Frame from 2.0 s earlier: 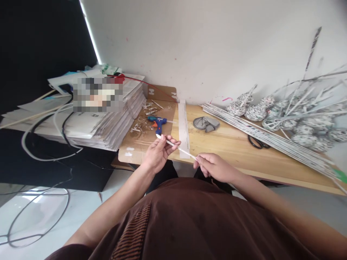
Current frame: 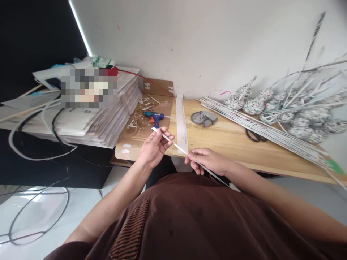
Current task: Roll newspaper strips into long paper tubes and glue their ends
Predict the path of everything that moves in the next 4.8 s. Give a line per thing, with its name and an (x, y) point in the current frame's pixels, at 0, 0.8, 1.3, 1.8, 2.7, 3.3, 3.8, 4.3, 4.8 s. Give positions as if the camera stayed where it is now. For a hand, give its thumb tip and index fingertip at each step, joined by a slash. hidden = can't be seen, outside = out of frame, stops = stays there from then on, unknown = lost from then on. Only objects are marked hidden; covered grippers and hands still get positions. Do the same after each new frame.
long rolled paper tube: (191, 158) (195, 150) (198, 150) (196, 147) (193, 150) (191, 158) (191, 154) (193, 151) (190, 155)
left hand: (161, 130)/(165, 129) (147, 123)/(152, 124) (145, 124)/(152, 124) (146, 127)/(152, 128) (145, 127)/(152, 126) (147, 126)/(152, 125) (145, 125)/(151, 125) (142, 125)/(148, 126) (141, 121)/(147, 123)
right hand: (188, 154)/(188, 163) (203, 153)/(203, 164) (205, 153)/(201, 159) (201, 151)/(198, 150) (198, 153)/(199, 160) (199, 157)/(211, 170) (198, 157)/(197, 166) (202, 157)/(202, 160) (203, 160)/(204, 174)

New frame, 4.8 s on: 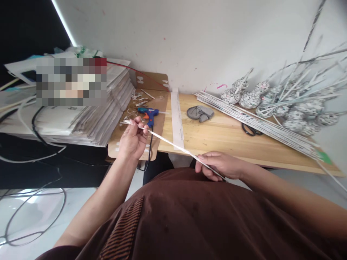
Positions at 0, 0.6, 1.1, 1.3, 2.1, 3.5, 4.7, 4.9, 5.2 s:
long rolled paper tube: (185, 151) (189, 147) (186, 148) (186, 149) (187, 151) (184, 150) (179, 146) (190, 157) (192, 157)
left hand: (133, 118)/(139, 119) (137, 123)/(144, 124) (136, 125)/(144, 124) (136, 123)/(143, 122) (137, 121)/(144, 120) (144, 122)/(150, 123) (155, 128)/(160, 129) (155, 129)/(161, 129) (157, 130)/(162, 131)
right hand: (198, 156)/(200, 170) (192, 151)/(192, 154) (193, 151)/(194, 156) (193, 153)/(195, 161) (194, 156)/(193, 161) (183, 153)/(184, 161) (179, 146)/(182, 155) (180, 147)/(184, 159) (177, 144)/(183, 155)

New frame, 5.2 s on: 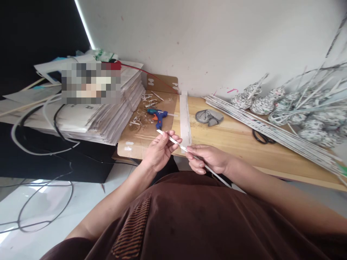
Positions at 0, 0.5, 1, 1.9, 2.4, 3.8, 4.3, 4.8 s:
long rolled paper tube: (201, 162) (187, 148) (186, 148) (183, 146) (177, 141) (186, 144) (193, 154) (182, 151)
left hand: (168, 132)/(173, 133) (169, 133)/(174, 133) (169, 134)/(174, 135) (173, 137)/(175, 136) (171, 134)/(173, 131) (173, 129)/(174, 126) (180, 133)/(181, 132) (163, 131)/(162, 131)
right hand: (187, 148)/(192, 159) (186, 149)/(188, 154) (182, 151)/(184, 152) (182, 148)/(185, 156) (176, 141)/(179, 150) (177, 139)/(179, 145) (174, 130)/(177, 130) (168, 118)/(169, 125)

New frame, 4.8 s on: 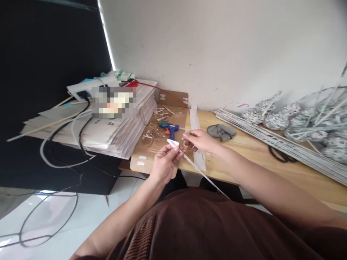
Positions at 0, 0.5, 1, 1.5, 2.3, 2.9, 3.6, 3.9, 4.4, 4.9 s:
long rolled paper tube: (198, 170) (191, 168) (191, 169) (198, 167) (198, 166) (197, 166) (194, 165) stops
blue hot glue gun: (171, 129) (172, 128) (187, 112) (204, 135) (206, 136) (204, 139) (201, 142) stops
left hand: (179, 148)/(177, 148) (169, 148)/(167, 148) (170, 147)/(168, 147) (177, 141)/(175, 139) (178, 141)/(174, 137) (176, 141)/(173, 138) (174, 142)/(171, 138) stops
right hand: (182, 134)/(182, 140) (168, 133)/(175, 138) (181, 127)/(184, 126) (207, 147)/(204, 151) (206, 148)/(204, 150) (203, 151)/(201, 151) (200, 154)/(197, 148) (199, 155)/(197, 150) (198, 155)/(195, 146) (198, 156)/(197, 152)

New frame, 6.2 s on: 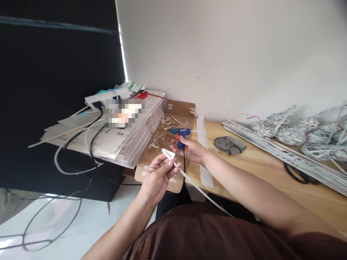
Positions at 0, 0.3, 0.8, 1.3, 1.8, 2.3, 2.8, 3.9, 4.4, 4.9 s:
long rolled paper tube: (197, 188) (199, 188) (204, 179) (231, 199) (215, 177) (233, 199) (235, 204) (235, 208) (234, 208) (242, 207)
left hand: (172, 162)/(169, 157) (174, 161)/(171, 157) (187, 159)/(183, 158) (200, 167)/(197, 163) (203, 169)/(196, 162) (204, 169)/(198, 166) (204, 172)/(201, 167) (201, 173)/(200, 170) (204, 174)/(201, 170) (160, 145)/(163, 149)
right hand: (179, 138)/(177, 139) (176, 135)/(177, 144) (195, 170)/(198, 175) (210, 179)/(210, 185) (216, 178)/(215, 185) (215, 181)/(213, 187) (215, 183)/(213, 196) (217, 188)/(219, 205) (220, 186)/(217, 201) (225, 183)/(224, 197)

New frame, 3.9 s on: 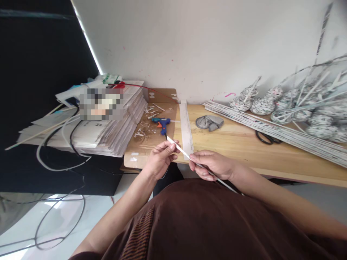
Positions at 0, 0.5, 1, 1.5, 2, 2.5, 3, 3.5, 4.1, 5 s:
long rolled paper tube: (204, 168) (203, 168) (211, 167) (196, 159) (202, 155) (205, 157) (220, 150) (273, 119) hidden hidden
left hand: (175, 147)/(176, 145) (178, 146)/(176, 144) (135, 128)/(141, 132) (180, 148)/(178, 146) (171, 143)/(168, 139) (176, 144)/(178, 145) (176, 143)/(178, 139) (177, 145)/(174, 152) (191, 140)/(192, 136) (207, 129)/(196, 134)
right hand: (190, 156)/(193, 169) (192, 154)/(192, 167) (197, 151)/(198, 163) (194, 154)/(193, 167) (203, 158)/(204, 163) (205, 160)/(205, 164) (222, 152)/(221, 157) (250, 112)/(246, 111) (209, 122)/(208, 123) (212, 117)/(213, 120)

